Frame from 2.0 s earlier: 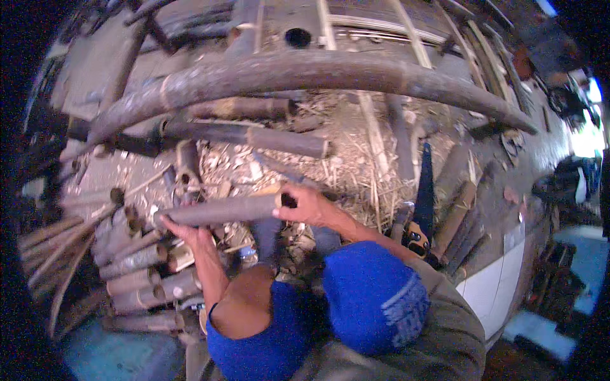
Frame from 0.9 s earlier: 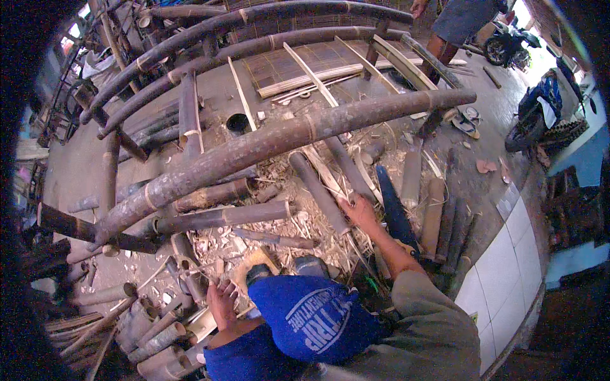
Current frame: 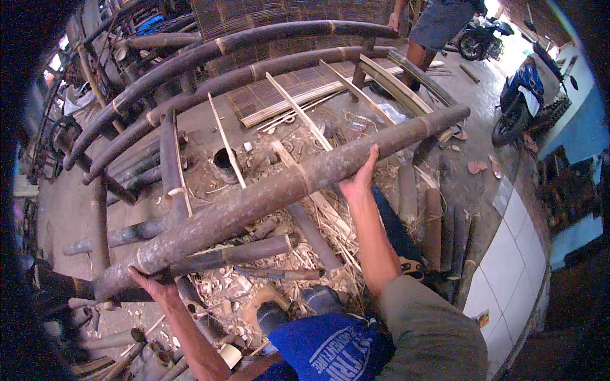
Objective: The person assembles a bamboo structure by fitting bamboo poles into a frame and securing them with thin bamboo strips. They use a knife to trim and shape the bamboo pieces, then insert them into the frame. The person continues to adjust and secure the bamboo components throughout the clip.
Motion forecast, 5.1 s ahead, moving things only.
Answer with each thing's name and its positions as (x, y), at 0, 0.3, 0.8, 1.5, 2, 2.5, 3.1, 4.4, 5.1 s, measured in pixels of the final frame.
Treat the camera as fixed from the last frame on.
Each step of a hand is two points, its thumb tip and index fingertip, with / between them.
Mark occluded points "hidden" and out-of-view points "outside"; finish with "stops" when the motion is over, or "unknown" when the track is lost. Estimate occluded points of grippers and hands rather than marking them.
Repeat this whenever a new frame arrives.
large bamboo frame with slats: (253, 143) (260, 161) (253, 183) (219, 214) (226, 191) (255, 158) (263, 163) (261, 149) (287, 163)
left hand: (130, 269)/(143, 254) (129, 295)/(140, 275) (141, 318)/(152, 295) (170, 295)/(151, 292) (167, 281)/(160, 289) (155, 275)/(151, 283) (151, 269)/(145, 271) (152, 274)/(145, 269) (151, 302)/(145, 297)
right hand: (379, 147)/(355, 143) (399, 193)/(368, 184) (419, 205)/(391, 195) (388, 224)/(380, 231) (336, 222)/(343, 209) (357, 174)/(364, 184) (349, 183)/(350, 188) (390, 181)/(380, 184) (461, 162)/(456, 170)

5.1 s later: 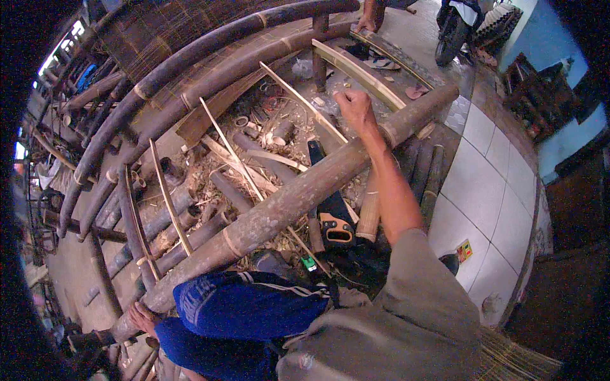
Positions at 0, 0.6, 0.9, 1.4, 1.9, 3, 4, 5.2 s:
large bamboo frame with slats: (224, 152) (235, 158) (235, 161) (235, 163) (240, 166) (238, 164) (214, 171) (187, 193)
green and black tape measure: (309, 263) (309, 263) (309, 263) (309, 263) (309, 263) (309, 263) hidden (288, 146)
left hand: (137, 302)/(135, 301) (139, 308)/(137, 307) (140, 306)/(138, 306) (137, 300)/(135, 298) (138, 293)/(130, 290) (155, 289)/(143, 288) (156, 280)/(150, 283) (153, 283)/(149, 289)
right hand: (339, 90)/(343, 100) (387, 105)/(390, 113) (362, 123)/(373, 124) (351, 134)/(376, 140) (349, 138)/(370, 146) (346, 226)/(339, 211) (324, 263)/(322, 255) (275, 140)/(276, 140)

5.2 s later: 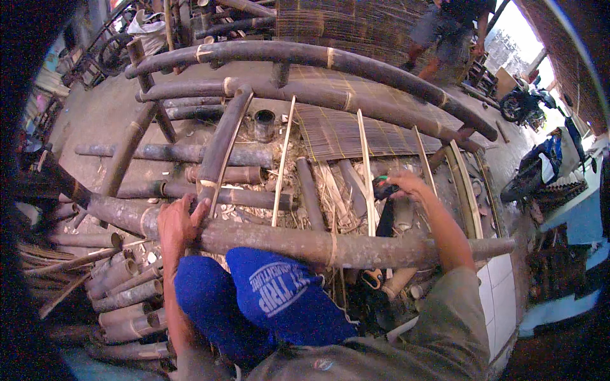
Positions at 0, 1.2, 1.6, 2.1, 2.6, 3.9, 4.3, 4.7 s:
right hand: (385, 178)/(383, 177) (373, 183)/(370, 177) (365, 197)/(369, 195) stops

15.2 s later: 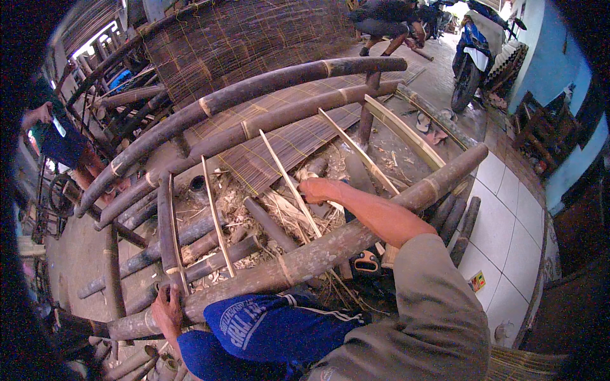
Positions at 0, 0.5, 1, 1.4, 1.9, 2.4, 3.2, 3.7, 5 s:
large bamboo frame with slats: (248, 198) (248, 198) (248, 199) (249, 198) (238, 204) (211, 218) (207, 221) (240, 204) (249, 201)
long dark-bladed knife: hidden hidden hidden hidden hidden (92, 127) (110, 151) (175, 160) (412, 281)
left hand: (172, 286)/(166, 288) (173, 287)/(168, 287) (173, 287)/(167, 288) (174, 286)/(167, 288) (180, 285)/(172, 288) (183, 283)/(177, 291) (185, 286)/(174, 287) (179, 287)/(171, 289) (171, 285)/(165, 284)
right hand: (311, 199)/(309, 196) (315, 201)/(311, 197) (311, 201)/(309, 197) (311, 200)/(310, 196) (312, 197)/(312, 192) (151, 132)/(158, 118) (87, 123)/(105, 114) (183, 202)/(199, 168) (385, 301)/(378, 297)

